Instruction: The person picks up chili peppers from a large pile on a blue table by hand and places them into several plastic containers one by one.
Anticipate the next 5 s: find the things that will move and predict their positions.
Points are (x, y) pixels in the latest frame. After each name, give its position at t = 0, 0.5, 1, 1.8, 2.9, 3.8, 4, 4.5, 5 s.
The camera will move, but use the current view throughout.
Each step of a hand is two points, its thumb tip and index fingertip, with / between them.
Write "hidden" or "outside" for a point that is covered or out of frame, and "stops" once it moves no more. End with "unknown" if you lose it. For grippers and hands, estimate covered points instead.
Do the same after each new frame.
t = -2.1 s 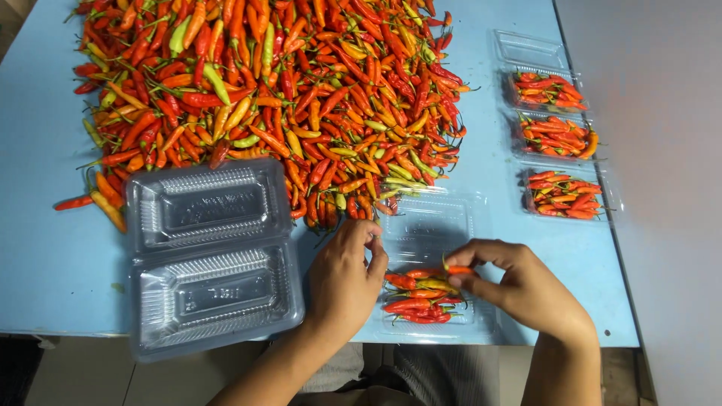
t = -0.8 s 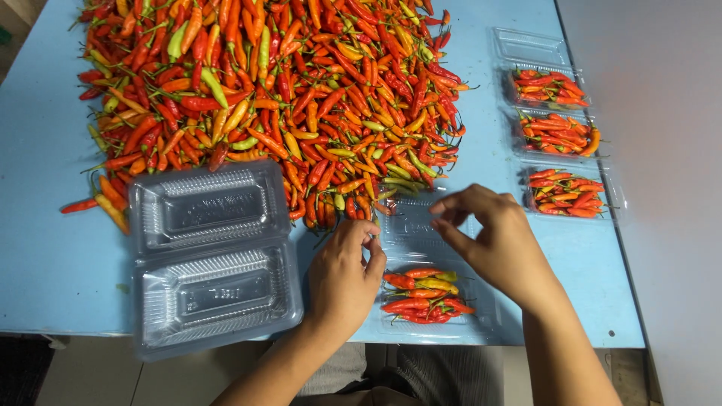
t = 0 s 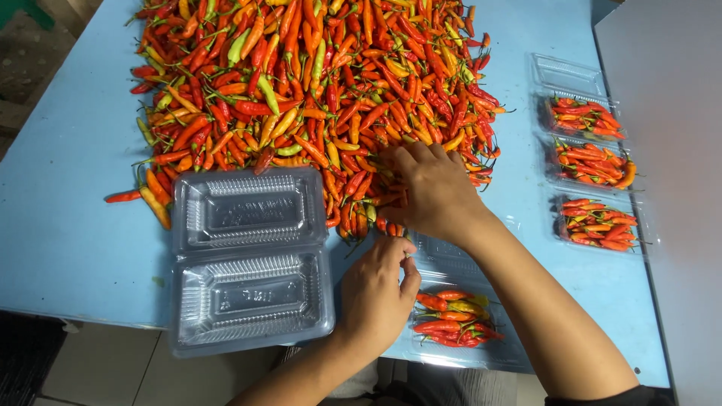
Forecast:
small bunch of orange and yellow chilies: hidden (440, 134) (478, 217) (526, 296) (494, 325) (486, 326) stops
right hand: (382, 219)/(388, 152) (435, 150)/(436, 139) (476, 228)/(463, 221) (532, 304)/(518, 294) (510, 336)/(505, 313) (479, 365)/(480, 346) (494, 353)/(494, 348) (459, 245)/(455, 234) (356, 198)/(345, 182)

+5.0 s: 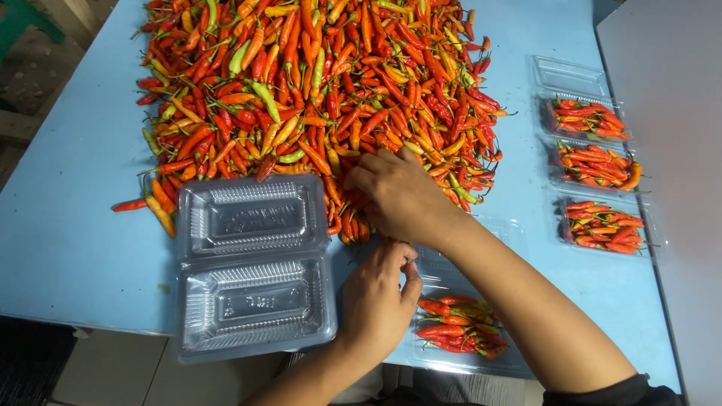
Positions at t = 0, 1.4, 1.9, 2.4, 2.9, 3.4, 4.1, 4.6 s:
red chili pepper with green stem: hidden (497, 297) (485, 295) (474, 299) stops
right hand: (357, 203)/(346, 187) (495, 309)/(475, 281) (488, 300)/(471, 277) (502, 328)/(497, 306) (517, 316)/(516, 298) (430, 174)/(439, 173) (357, 199)/(364, 175) (379, 191)/(380, 178)

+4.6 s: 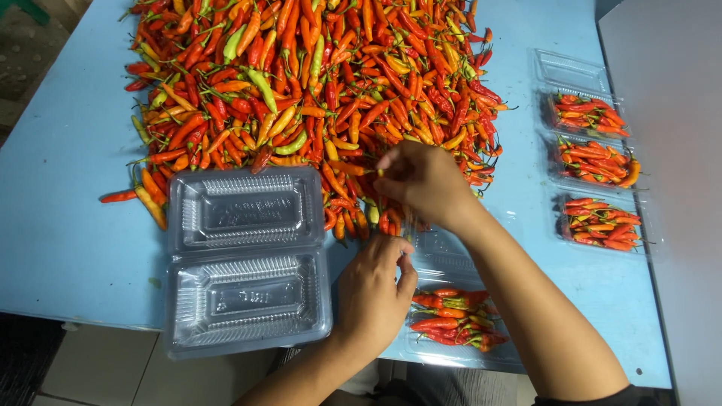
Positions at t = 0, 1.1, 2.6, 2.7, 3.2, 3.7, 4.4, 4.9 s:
small bunch of yellow and orange chilies: (381, 174) (494, 273) (490, 320) (490, 320) (490, 320) hidden hidden hidden
right hand: (379, 185)/(380, 171) (491, 281)/(497, 272) (524, 278)/(526, 274) (526, 293)/(522, 289) (523, 315)/(518, 308) (493, 335)/(489, 321) (484, 336)/(492, 308) (484, 311)/(493, 278)

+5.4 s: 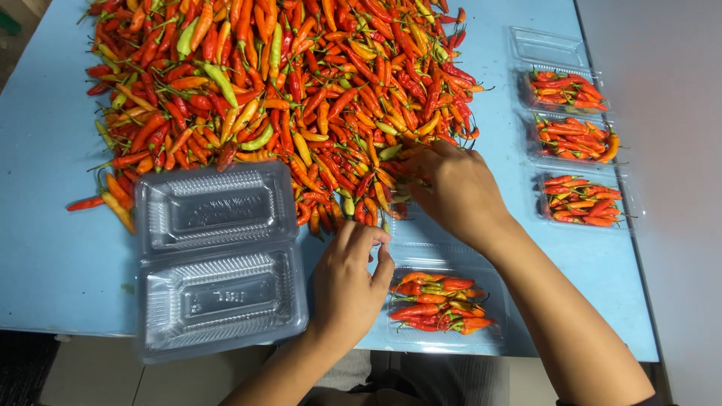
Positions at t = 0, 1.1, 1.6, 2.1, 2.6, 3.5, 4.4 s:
long orange chili pepper: hidden (497, 179) (451, 316) (429, 320) (409, 323) stops
right hand: (410, 184)/(402, 161) (501, 182)/(501, 164) (444, 325)/(434, 313) (411, 317)/(412, 324) (450, 312)/(462, 287) (429, 310)/(427, 302) (407, 326)/(407, 309)

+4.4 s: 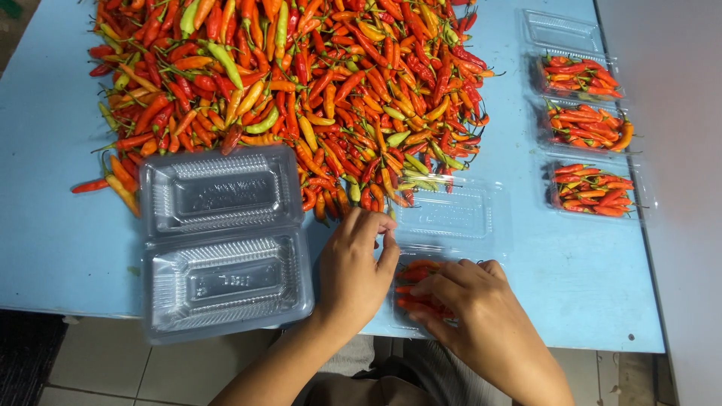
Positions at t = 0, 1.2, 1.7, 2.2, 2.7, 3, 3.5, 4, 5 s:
pair of short orange-red chilies: hidden hidden hidden hidden hidden (403, 152) (403, 151) (449, 146) (480, 277)
right hand: (412, 315)/(411, 298) (346, 121)/(355, 53) (349, 140)/(342, 95) (400, 140)/(391, 128) (418, 144)/(423, 134) (407, 160)/(423, 157) (398, 163)/(411, 143) (460, 163)/(468, 140) (485, 279)/(478, 269)

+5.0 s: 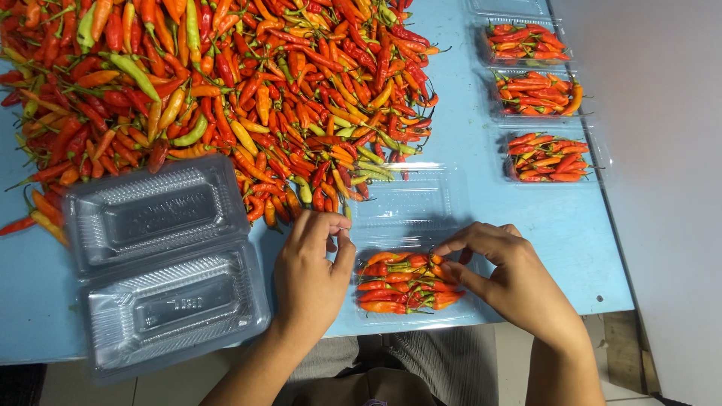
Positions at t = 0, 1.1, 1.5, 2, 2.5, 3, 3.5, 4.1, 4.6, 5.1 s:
clear plastic clamshell container with chilies: (408, 267) (408, 267) (408, 267) (408, 267) (408, 267) (408, 267) (458, 264) (468, 256) (499, 252) (537, 227)
long orange chili pepper: (381, 307) (381, 307) (381, 307) (381, 307) (381, 307) (381, 307) (381, 307) (425, 290) (463, 283) (516, 256)
pair of short orange-red chilies: (438, 266) (444, 274) (444, 275) (442, 274) (441, 277) (444, 276) (444, 276) (508, 269) (539, 268) hidden
left hand: (340, 235)/(346, 230) (383, 276)/(388, 273) (382, 277)/(388, 270) (421, 281)/(423, 275) (422, 295)/(429, 283) (346, 244)/(338, 250) (401, 236)/(398, 252) (414, 218)/(420, 240) (455, 220)/(452, 227) (487, 196)/(493, 206)
right hand: (443, 268)/(436, 258) (455, 282)/(448, 266) (443, 290)/(442, 276) (454, 295)/(446, 286) (458, 288)/(455, 274) (480, 279)/(478, 261) (536, 269)/(534, 248) (566, 192)/(566, 187) (577, 180)/(575, 181) (565, 185)/(563, 183)

